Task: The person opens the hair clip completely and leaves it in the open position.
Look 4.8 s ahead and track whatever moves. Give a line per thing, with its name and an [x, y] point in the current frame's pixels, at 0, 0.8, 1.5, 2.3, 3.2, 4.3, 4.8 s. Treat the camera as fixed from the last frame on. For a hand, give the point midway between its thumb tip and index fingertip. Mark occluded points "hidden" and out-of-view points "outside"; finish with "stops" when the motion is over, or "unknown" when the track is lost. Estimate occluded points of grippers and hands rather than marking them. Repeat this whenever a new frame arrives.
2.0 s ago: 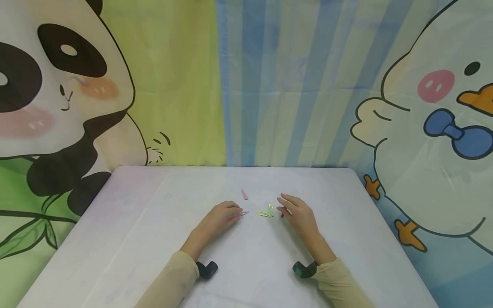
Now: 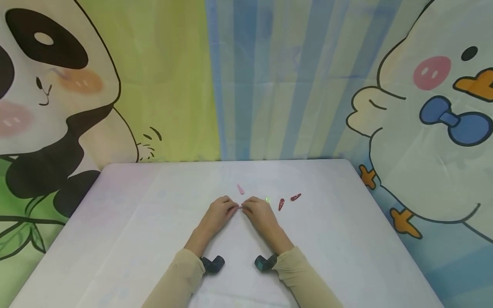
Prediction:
right hand: [240, 208] [242, 205] [246, 207] [248, 208] [249, 212] [251, 208] [250, 206]

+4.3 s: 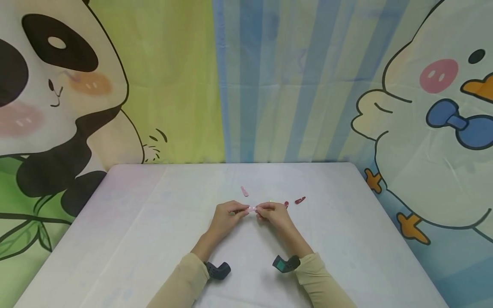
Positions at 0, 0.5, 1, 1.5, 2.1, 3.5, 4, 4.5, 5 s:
pink hair clip: [252, 210] [251, 208] [252, 207] [252, 207] [253, 206] [268, 192] stops
left hand: [247, 211] [245, 209] [245, 208] [245, 209] [247, 209] [263, 193] stops
right hand: [255, 210] [254, 208] [254, 208] [255, 209] [256, 209] [272, 194] stops

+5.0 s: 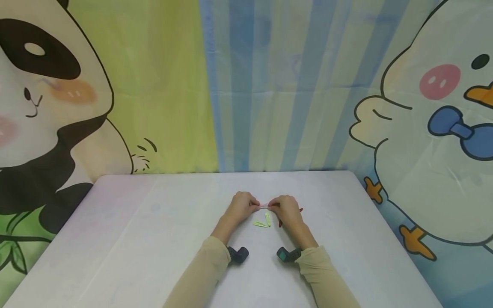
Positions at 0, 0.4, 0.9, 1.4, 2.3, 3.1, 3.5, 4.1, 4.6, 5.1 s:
left hand: [257, 206] [257, 206] [258, 206] [257, 207] [256, 217] [257, 225] [256, 227] [256, 227] stops
right hand: [267, 206] [267, 207] [268, 207] [268, 208] [270, 208] [269, 221] [266, 225] [263, 228] [265, 226] [266, 224]

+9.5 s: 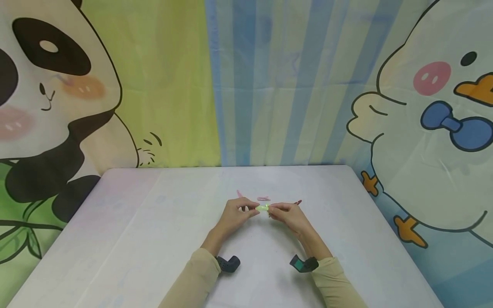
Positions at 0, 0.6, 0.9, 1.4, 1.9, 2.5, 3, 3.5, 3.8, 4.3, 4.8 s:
lime green hair clip: [263, 208] [262, 208] [262, 208] [262, 207] [263, 207] [265, 205] [265, 199] [266, 193] stops
left hand: [257, 210] [257, 210] [256, 210] [256, 209] [256, 208] [258, 207] [259, 200] [260, 193] stops
right hand: [267, 210] [266, 210] [265, 210] [267, 209] [267, 210] [268, 209] [269, 202] [270, 196] stops

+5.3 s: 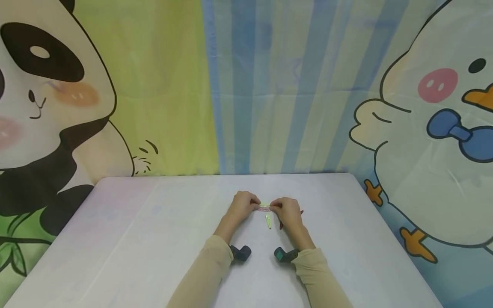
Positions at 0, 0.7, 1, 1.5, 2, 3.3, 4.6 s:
left hand: [258, 205] [257, 206] [257, 206] [257, 206] [257, 206] [237, 202] [235, 210]
right hand: [269, 207] [268, 208] [269, 208] [269, 208] [269, 208] [275, 208] [280, 214]

